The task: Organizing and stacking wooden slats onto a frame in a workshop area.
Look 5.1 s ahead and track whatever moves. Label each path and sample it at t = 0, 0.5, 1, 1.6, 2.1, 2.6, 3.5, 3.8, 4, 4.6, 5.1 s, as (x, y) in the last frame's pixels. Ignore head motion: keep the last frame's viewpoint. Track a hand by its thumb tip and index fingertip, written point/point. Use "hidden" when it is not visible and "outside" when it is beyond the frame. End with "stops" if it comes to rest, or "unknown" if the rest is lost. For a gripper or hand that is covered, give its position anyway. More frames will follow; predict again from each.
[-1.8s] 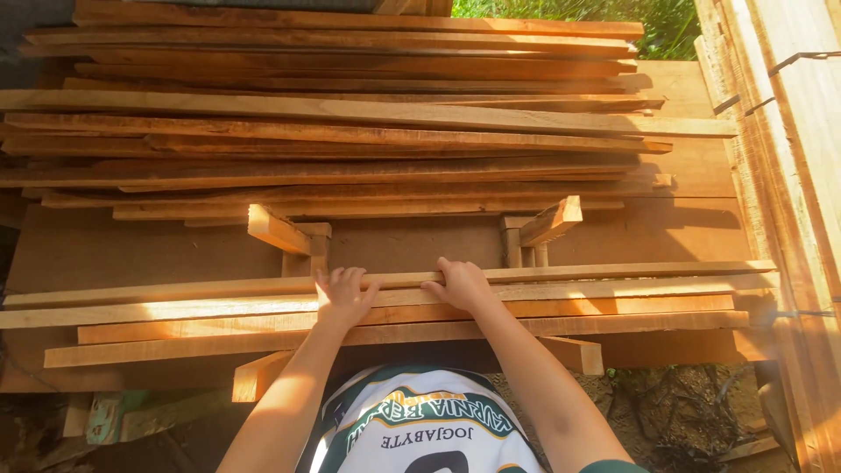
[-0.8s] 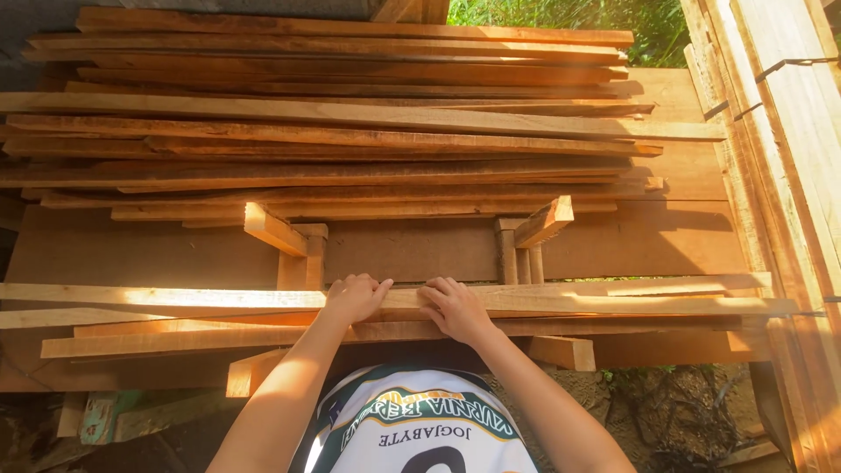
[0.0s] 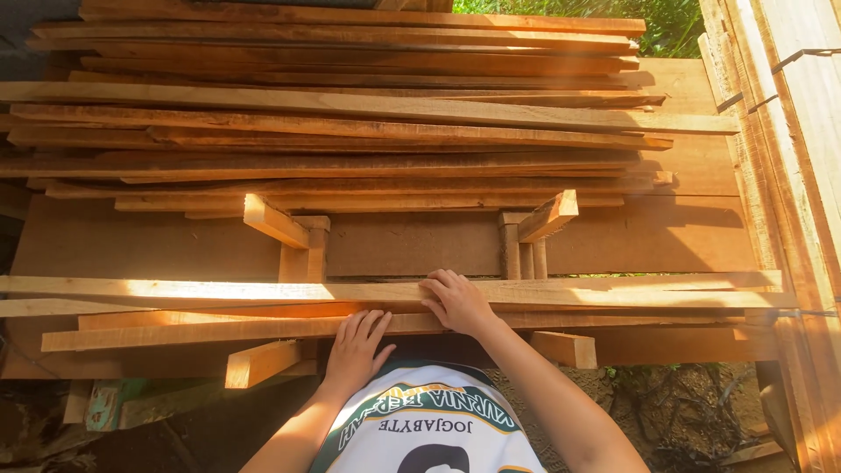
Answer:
long pale wooden slat: (401, 293) (397, 294) (397, 301) (396, 300) (399, 307) stops
left hand: (394, 341)/(390, 313) (399, 336)/(396, 327) (392, 283)/(378, 290) (392, 285)/(380, 293) (391, 286)/(380, 287) (407, 342)/(393, 301) (415, 339)/(405, 299) (415, 339)/(406, 298) (413, 336)/(404, 296) (398, 338)/(397, 295) (403, 341)/(395, 301)
right hand: (425, 301)/(424, 284) (427, 306)/(425, 288) (422, 320)/(425, 299) (414, 313)/(417, 294) (410, 315)/(418, 301) (416, 298)/(429, 287) (397, 289)/(432, 288) (413, 280)/(425, 276) (413, 311)/(418, 294) (413, 312)/(425, 297) (417, 295)/(424, 286)

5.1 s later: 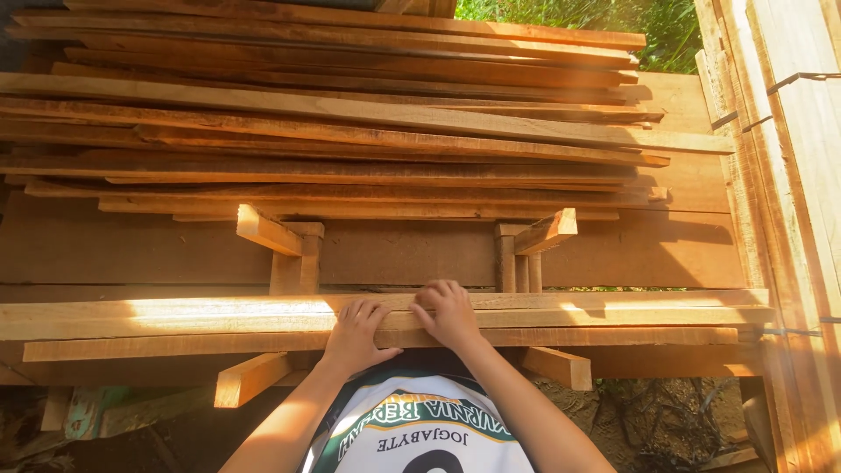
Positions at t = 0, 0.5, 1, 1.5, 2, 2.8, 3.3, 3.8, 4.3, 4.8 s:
long pale wooden slat: (368, 110) (368, 110) (364, 113) (381, 108) (402, 172) (397, 303) stops
left hand: (396, 353)/(389, 312) (399, 342)/(386, 309) (394, 322)/(388, 317) (411, 275)/(399, 269) (345, 193)/(334, 158) (376, 317)/(362, 297) (372, 326)/(363, 303) stops
right hand: (412, 308)/(419, 297) (408, 300)/(428, 291) (384, 139)/(394, 126) (405, 122)/(410, 99) (449, 196)/(451, 163) (426, 313)/(439, 293) (421, 316)/(425, 296) (420, 304)/(429, 298) (415, 320)/(418, 297) (414, 323)/(418, 299)

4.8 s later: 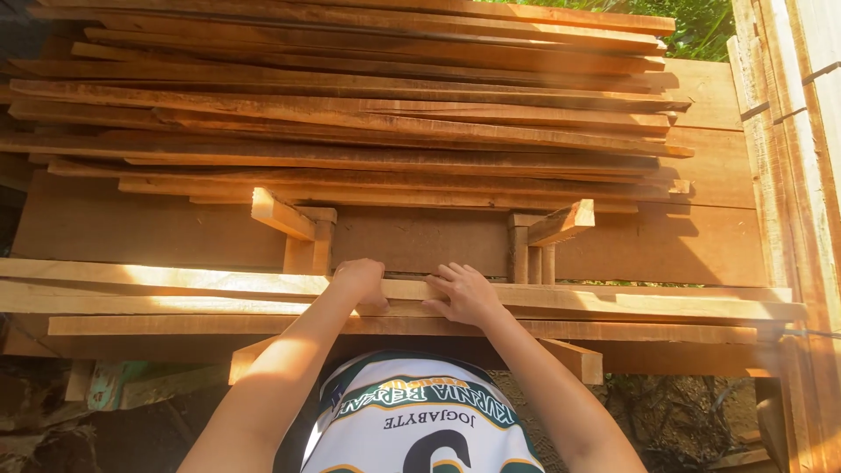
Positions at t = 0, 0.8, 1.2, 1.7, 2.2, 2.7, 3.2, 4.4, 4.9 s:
left hand: (384, 308)/(375, 285) (390, 319)/(377, 282) (389, 304)/(377, 281) (390, 305)/(378, 277) (386, 309)/(376, 283) (391, 307)/(378, 279) (392, 302)/(378, 280) (391, 309)/(377, 281) (387, 313)/(379, 263)

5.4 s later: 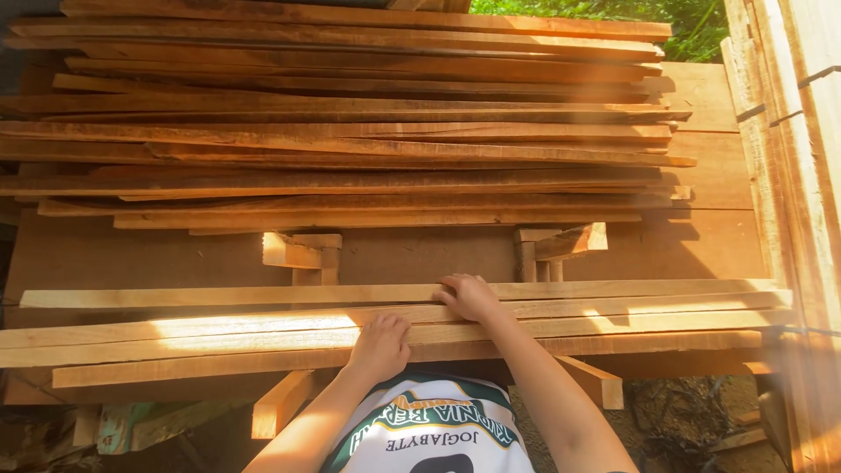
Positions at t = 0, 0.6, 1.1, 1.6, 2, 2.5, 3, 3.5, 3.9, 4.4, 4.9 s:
long pale wooden slat: (407, 335) (413, 345) (420, 375) (419, 384) (426, 368) (426, 368) (426, 368) (426, 368) (426, 368) (419, 342) (426, 345)
long pale wooden slat: (405, 314) (405, 314) (405, 314) (405, 314) (405, 314) (405, 314) (405, 314) (414, 314) (417, 310) (400, 289) (405, 283)
long pale wooden slat: (407, 293) (405, 300) (405, 300) (405, 300) (406, 297) (421, 313) (417, 337) (420, 336) (418, 327) (416, 317) (419, 312)
left hand: (404, 343)/(408, 329) (411, 351)/(411, 336) (405, 372)/(410, 350) (412, 360)/(406, 356) (403, 307)/(383, 283) (399, 312)/(390, 301) (394, 332)/(389, 331) (422, 314)/(406, 306) (430, 293)/(409, 308) (413, 325)/(406, 302) (411, 309)/(413, 306)
right hand: (435, 296)/(439, 284) (441, 350)/(449, 337) (444, 372)/(440, 352) (437, 368)/(441, 352) (446, 298)/(455, 285) (454, 309)/(456, 300) (457, 333)/(462, 328) (447, 370)/(447, 345) (453, 321)/(452, 301) (443, 301)/(442, 281) (438, 336)/(448, 324)

